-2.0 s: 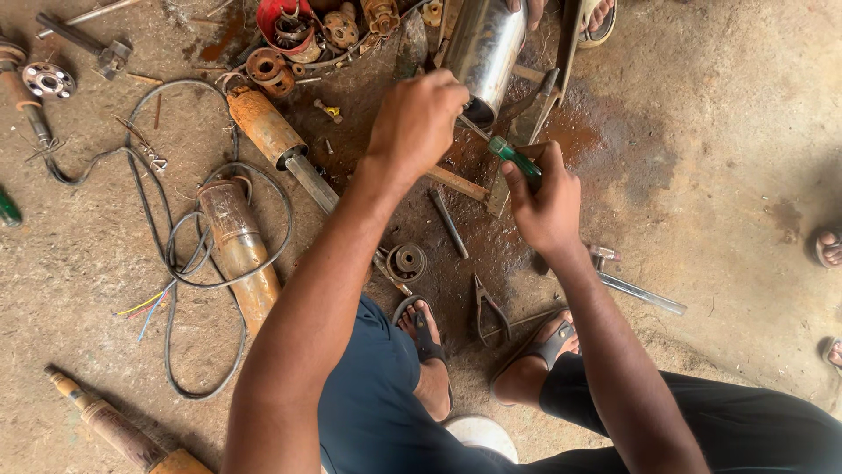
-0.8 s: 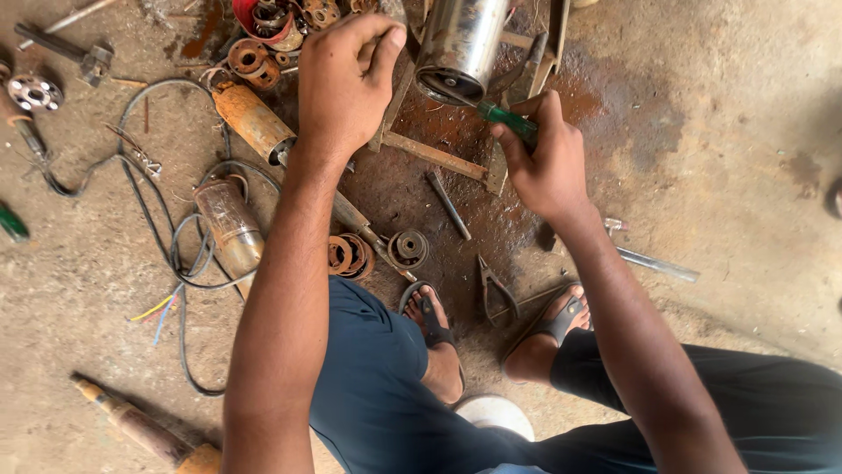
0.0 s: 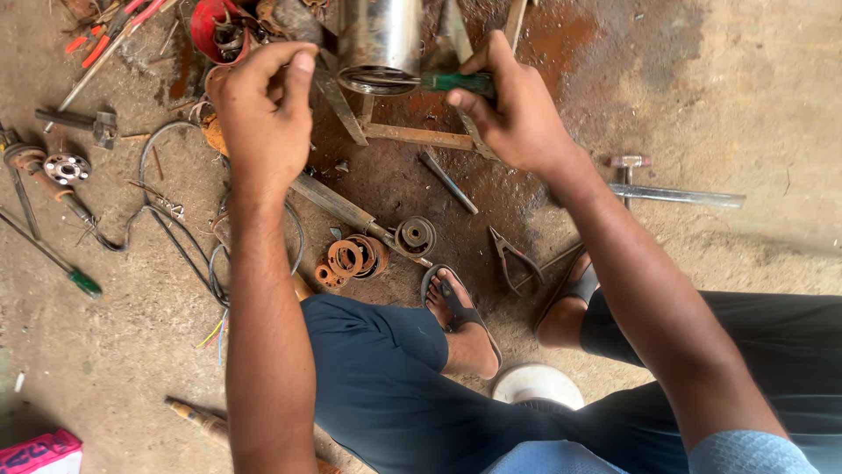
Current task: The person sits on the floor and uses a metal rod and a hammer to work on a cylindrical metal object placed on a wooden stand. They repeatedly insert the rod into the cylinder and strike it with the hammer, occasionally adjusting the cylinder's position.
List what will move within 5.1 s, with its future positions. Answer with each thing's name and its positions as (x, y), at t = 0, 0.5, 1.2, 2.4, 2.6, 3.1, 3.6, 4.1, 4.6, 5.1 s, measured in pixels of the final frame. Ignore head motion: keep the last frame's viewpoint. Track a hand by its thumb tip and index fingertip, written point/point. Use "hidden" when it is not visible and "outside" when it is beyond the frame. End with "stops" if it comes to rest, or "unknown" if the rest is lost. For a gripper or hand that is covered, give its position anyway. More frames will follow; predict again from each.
green-handled screwdriver: (441, 82) (440, 84) (444, 80) (446, 106) (456, 102) (478, 96) (472, 96) (470, 99) (493, 124) (471, 57)
left hand: (304, 55)/(309, 48) (309, 57)/(316, 46) (444, 96)/(433, 58) (379, 64)/(395, 73) (366, 88)/(386, 93) (304, 62)/(317, 35) (349, 34)/outside (465, 110)/(467, 77) (467, 111)/(460, 95) (465, 106)/(452, 95)
right hand: (449, 94)/(474, 75) (451, 99)/(470, 85) (461, 77)/(489, 58) (469, 99)/(490, 91) (484, 91)/(509, 76) (516, 91)/(534, 91) (506, 94)/(524, 90) (510, 86)/(514, 81) (641, 49)/(675, 2) (593, 41)/(593, 5)

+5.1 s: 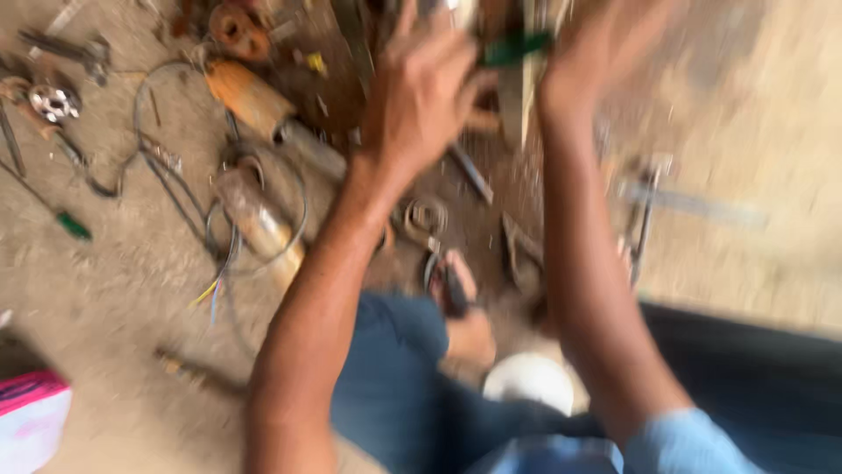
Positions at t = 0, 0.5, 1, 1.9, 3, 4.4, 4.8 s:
green-handled screwdriver: (504, 51) (491, 95) (553, 182) (556, 238) (550, 222) stops
right hand: (650, 54)/(653, 9) (535, 82)/(536, 82) (597, 170)/(595, 175) (555, 238)/(566, 238) (623, 202)/(652, 179) (630, 203)/(659, 191) (633, 204)/(663, 190)

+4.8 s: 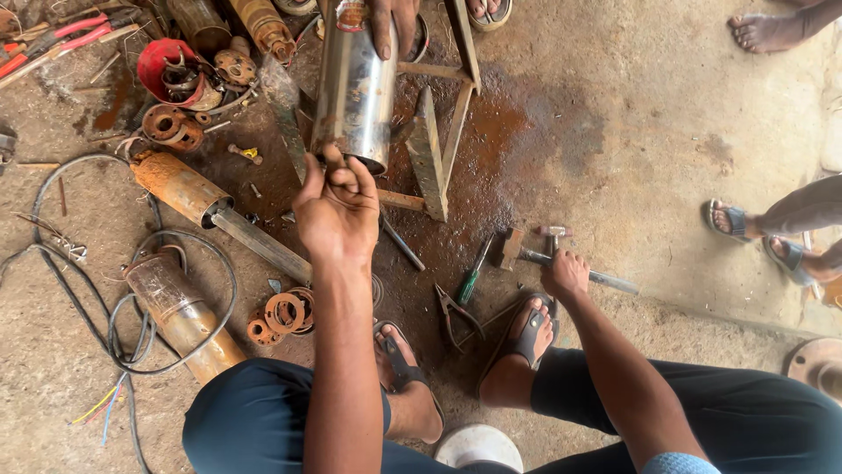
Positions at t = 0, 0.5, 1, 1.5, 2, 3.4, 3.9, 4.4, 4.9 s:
large hammer with steel handle: (559, 263) (564, 266) (564, 270) (570, 272) (572, 280) (577, 259) (528, 251) (386, 109) (354, 117)
left hand: (313, 162)/(327, 153) (312, 158)/(317, 161) (304, 164)/(336, 158) (358, 172)/(363, 147) (400, 186)/(366, 161) (371, 217)/(355, 163) (341, 197)/(373, 139) (341, 189)/(379, 135) (343, 189)/(374, 132)
right hand: (537, 262)/(556, 251) (540, 267)/(556, 259) (541, 268)/(557, 255) (541, 268)/(562, 257) (539, 268)/(562, 259) (543, 249)/(558, 253) (506, 244)/(529, 259) (420, 127)/(445, 134) (383, 114)/(410, 120)

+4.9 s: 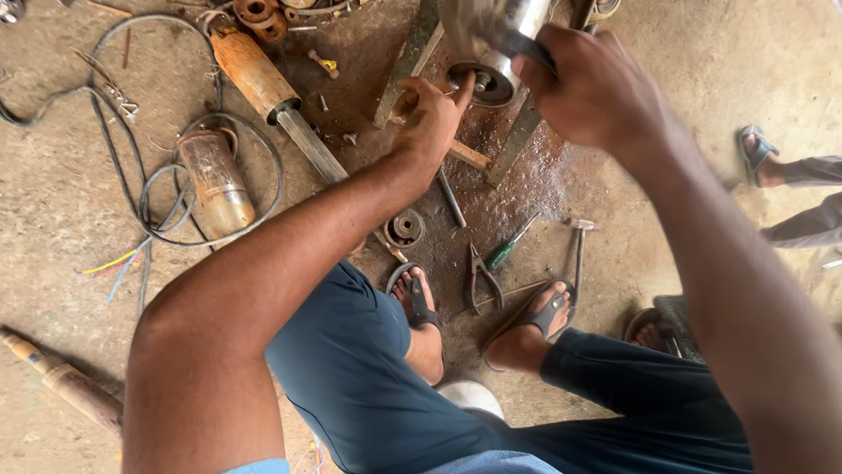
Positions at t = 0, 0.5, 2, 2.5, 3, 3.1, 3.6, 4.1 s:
large hammer with steel handle: (520, 46) (545, 62) (508, 289) (482, 297) (471, 295) (468, 296) (471, 303) (473, 306)
left hand: (414, 135)/(468, 86) (407, 130)/(463, 88) (306, 181)/(299, 189) (410, 166)/(409, 152) (488, 164)/(479, 103) (495, 162)/(476, 93) (522, 131)/(479, 89) (529, 124)/(504, 97)
right hand: (526, 60)/(540, 77) (544, 60)/(555, 71) (495, 278)/(496, 298) (471, 301)/(483, 308) (473, 296)/(474, 296) stops

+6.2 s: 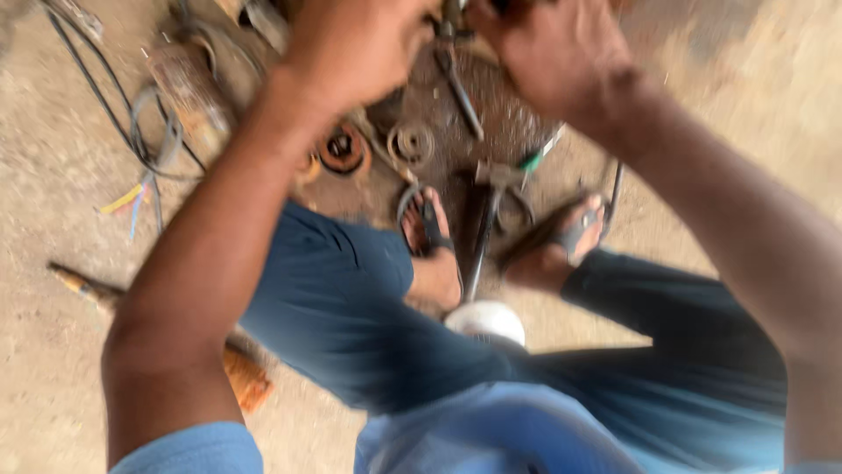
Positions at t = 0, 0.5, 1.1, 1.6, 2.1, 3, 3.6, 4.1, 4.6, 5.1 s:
thin wire retaining ring: (420, 40) (420, 40) (420, 40) (420, 40) (427, 21) hidden hidden (349, 41) stops
shiny steel ring washer: hidden (440, 124) (443, 124) (446, 89) (453, 70) (456, 64) (384, 32) (354, 48) stops
round metal bearing housing: (410, 144) (410, 144) (410, 144) (410, 144) (410, 144) (410, 144) (410, 144) (410, 144) (410, 144) (399, 113)
small metal bushing: hidden hidden hidden (350, 84) hidden hidden (336, 34) (277, 150) (334, 139) (300, 139)

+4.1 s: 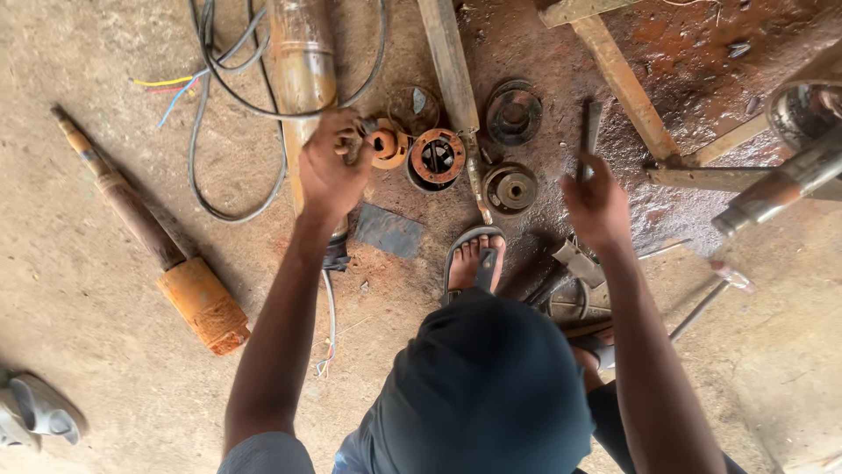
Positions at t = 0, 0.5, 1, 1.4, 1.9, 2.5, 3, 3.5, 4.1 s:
dark flat metal ring: (512, 115) (512, 115) (512, 115) (512, 115) (512, 115) (512, 115) (499, 114) (501, 160) (422, 166)
shiny steel ring washer: (513, 116) (513, 116) (513, 116) (513, 116) (513, 116) (513, 116) (500, 111) (499, 158) (421, 165)
round metal bearing housing: (509, 188) (509, 188) (496, 182) (494, 190) (442, 167) (416, 203) (404, 225) stops
small metal bushing: (349, 138) (413, 157) (376, 131) (377, 138) (391, 147) (384, 191) (413, 228) stops
left hand: (371, 134)/(363, 115) (444, 157)/(434, 141) (386, 116)/(382, 103) (373, 160)/(370, 105) (414, 138)/(404, 117) (414, 197)/(403, 182) (404, 220)/(392, 201) (404, 222)/(395, 199) (400, 225)/(389, 199)
right hand: (564, 179)/(579, 157) (559, 229)/(572, 211) (484, 213)/(500, 151) (476, 217)/(504, 160) (427, 199)/(454, 128) (407, 238)/(416, 161) (493, 141)/(501, 63) (500, 155)/(509, 141) (433, 166)/(443, 158)

